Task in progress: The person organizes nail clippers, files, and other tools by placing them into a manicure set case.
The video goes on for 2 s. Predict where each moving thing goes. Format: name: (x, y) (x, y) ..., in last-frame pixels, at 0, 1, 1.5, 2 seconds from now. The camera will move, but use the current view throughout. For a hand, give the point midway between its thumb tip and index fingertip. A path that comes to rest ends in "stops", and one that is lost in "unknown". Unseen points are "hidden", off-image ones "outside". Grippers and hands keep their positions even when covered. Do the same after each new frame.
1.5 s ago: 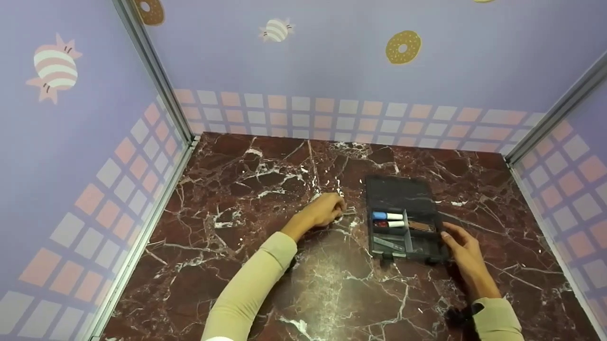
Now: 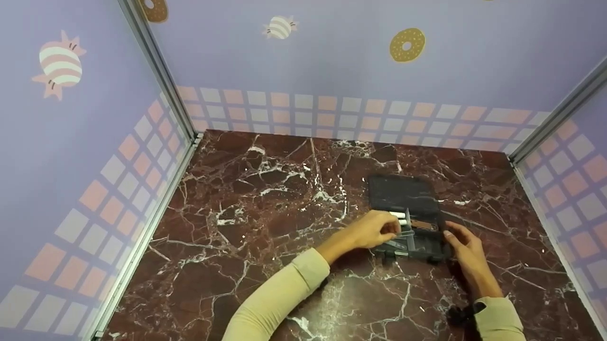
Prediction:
small gray metal manicure tool: (400, 236) (389, 242) stops
left hand: (393, 231) (373, 214) (349, 211) (333, 206)

